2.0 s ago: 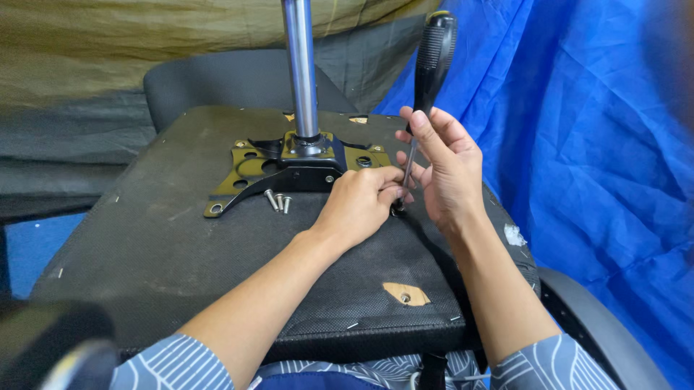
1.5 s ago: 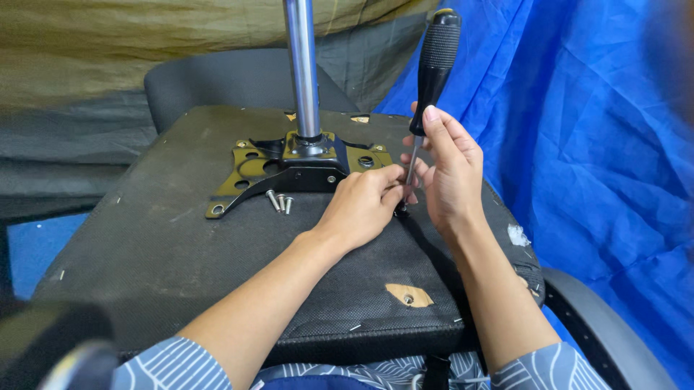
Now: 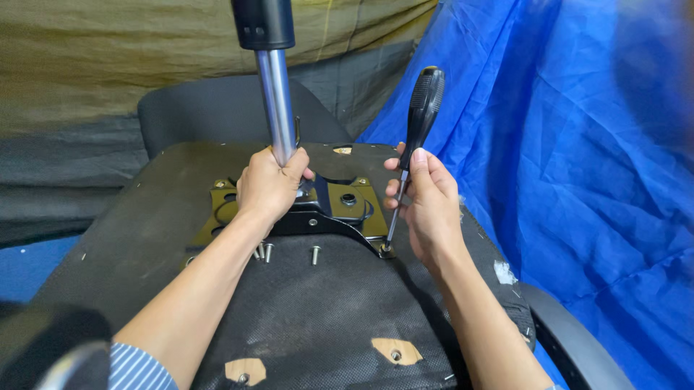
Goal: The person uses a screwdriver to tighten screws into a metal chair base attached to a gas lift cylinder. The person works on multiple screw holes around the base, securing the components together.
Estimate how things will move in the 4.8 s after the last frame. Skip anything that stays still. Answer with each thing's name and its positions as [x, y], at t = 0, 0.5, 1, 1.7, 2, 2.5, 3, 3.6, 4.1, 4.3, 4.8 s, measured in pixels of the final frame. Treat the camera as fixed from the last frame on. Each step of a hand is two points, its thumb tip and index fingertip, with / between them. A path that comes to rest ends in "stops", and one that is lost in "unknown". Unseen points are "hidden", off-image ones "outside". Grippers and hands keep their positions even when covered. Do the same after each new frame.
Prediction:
black-handled screwdriver: [412, 152] [426, 161] [430, 154] [420, 145] [410, 143] [401, 141] [416, 147] [415, 145] [410, 144] stops
left hand: [305, 153]/[304, 173] [302, 162]/[304, 182] [304, 154]/[306, 170] [311, 161]/[296, 139] [378, 173]/[386, 174] [384, 210]/[397, 182] [395, 228]/[389, 221] [389, 222]/[388, 220] [389, 224]/[392, 220] [395, 223]/[388, 222] [390, 217]/[392, 217]
right hand: [421, 150]/[398, 151] [433, 141]/[409, 164] [425, 142]/[427, 151] [406, 137]/[402, 150] [394, 141]/[413, 130] [378, 152]/[397, 131] [393, 144]/[412, 130] [412, 143]/[422, 127] [400, 146]/[409, 133] [411, 143]/[402, 137] [403, 144]/[400, 142]

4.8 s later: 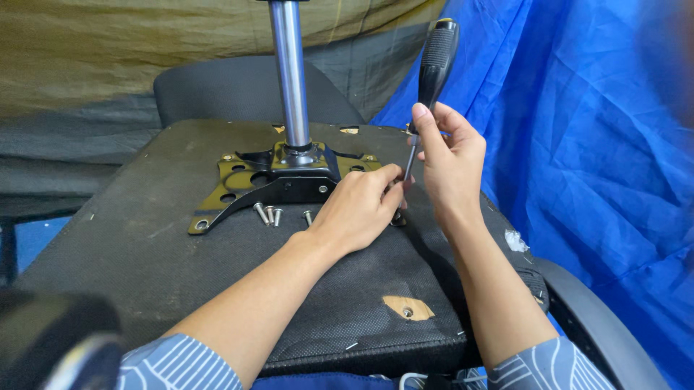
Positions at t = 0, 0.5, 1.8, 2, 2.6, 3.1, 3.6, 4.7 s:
black-handled screwdriver: [423, 112] [422, 109] [428, 110] [428, 108] [438, 111] stops
left hand: [402, 186]/[404, 187] [401, 189]/[401, 189] [403, 192]/[414, 166] [406, 192]/[413, 170] [403, 202]/[427, 163] [398, 198]/[423, 166] [399, 195]/[422, 172] [401, 187]/[417, 183]
right hand: [417, 110]/[414, 111] [409, 109]/[414, 109] [422, 105]/[423, 113] [418, 102]/[415, 109] [428, 99]/[425, 103] [431, 93]/[429, 117] [432, 98]/[424, 107] [423, 106]/[439, 106]

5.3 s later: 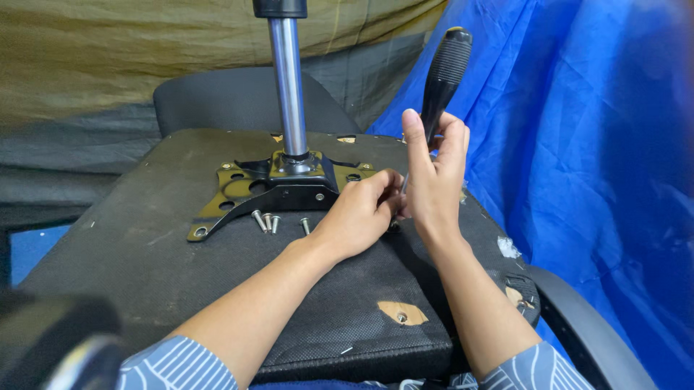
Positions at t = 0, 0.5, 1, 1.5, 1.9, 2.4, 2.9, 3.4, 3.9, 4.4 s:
black-handled screwdriver: [427, 121] [429, 124] [425, 123] [429, 122] [423, 124] [420, 118] [419, 117] [422, 119] [414, 115] [413, 116]
left hand: [398, 195]/[402, 194] [396, 201]/[403, 192] [395, 195]/[401, 193] [395, 197]/[402, 188] [395, 202]/[410, 165] [395, 203]/[406, 171] [390, 205]/[413, 165] [400, 205]/[409, 164] [397, 192]/[405, 183] [399, 194]/[407, 186]
right hand: [411, 120]/[420, 123] [434, 118]/[422, 114] [412, 122]/[432, 112] [417, 120]/[424, 117] [437, 115]/[421, 111] [425, 112]/[415, 108] [421, 110]/[412, 106] [410, 106]/[406, 108] [423, 101]/[406, 102] [407, 110]/[411, 118]

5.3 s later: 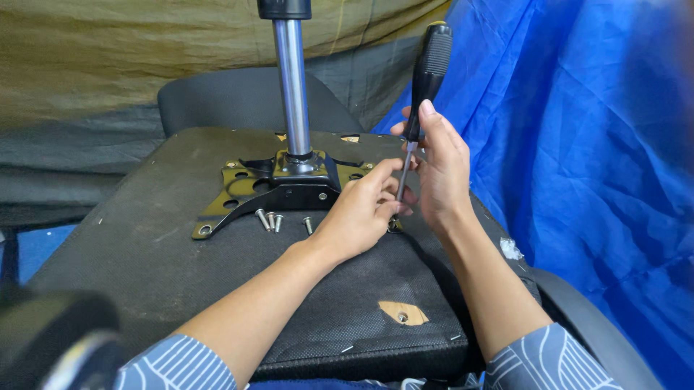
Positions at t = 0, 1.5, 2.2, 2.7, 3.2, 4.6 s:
black-handled screwdriver: [418, 116] [423, 116] [426, 120] [428, 120] [432, 121] [420, 115]
left hand: [401, 203]/[414, 164] [401, 200]/[407, 177] [396, 195]/[408, 171] [396, 201]/[409, 180] [395, 201]/[410, 190] [390, 198]/[414, 170]
right hand: [429, 110]/[407, 116] [413, 121]/[414, 111] [408, 129]/[431, 100] [422, 127]/[430, 100] [424, 121]/[450, 102] [418, 120]/[424, 104]

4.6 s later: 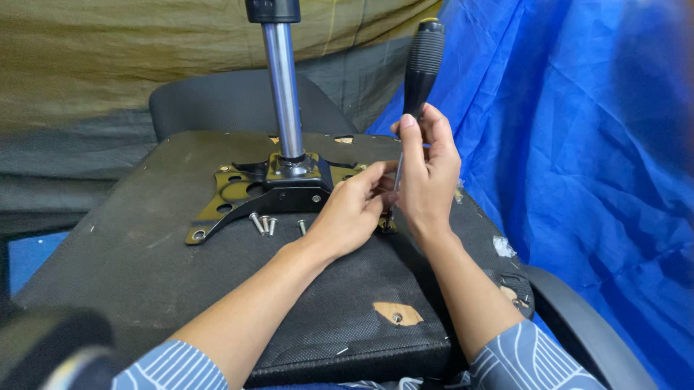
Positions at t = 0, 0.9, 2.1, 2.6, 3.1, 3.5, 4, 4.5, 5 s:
black-handled screwdriver: [411, 116] [419, 117] [415, 113] [413, 115] [422, 115] [419, 114] [421, 115] [425, 115] [420, 113]
right hand: [409, 122]/[415, 105] [444, 112]/[409, 111] [426, 110]/[407, 111] [421, 113]/[417, 114] [419, 113]/[410, 124] [433, 110]/[424, 103] [421, 112]/[405, 101] [426, 109]/[405, 107] [440, 107]/[403, 110]

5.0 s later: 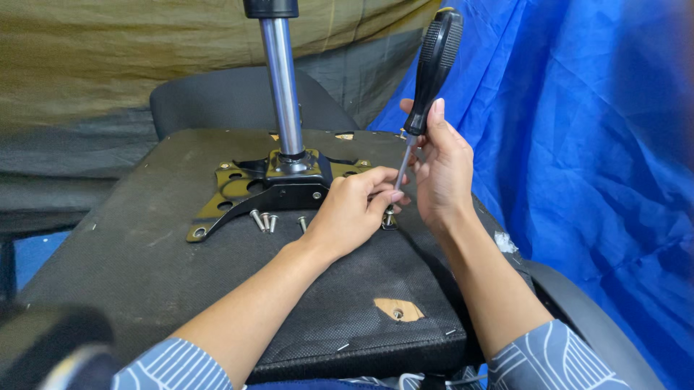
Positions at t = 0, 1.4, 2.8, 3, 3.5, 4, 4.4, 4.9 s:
black-handled screwdriver: [421, 108] [408, 106] [407, 103] [407, 101] [419, 106] [413, 103] [419, 103] [402, 101]
left hand: [395, 191]/[404, 175] [403, 165]/[413, 150] [403, 188]/[411, 165] [400, 188]/[411, 169] [394, 195]/[400, 176] [398, 184]/[399, 166] [396, 185]/[406, 178] [400, 186]/[406, 174]
right hand: [441, 102]/[403, 106] [414, 99]/[409, 87] [404, 103]/[390, 100] [416, 98]/[404, 89] [420, 95]/[404, 118] [430, 93]/[402, 94] [401, 104]/[396, 100] [409, 104]/[396, 108]

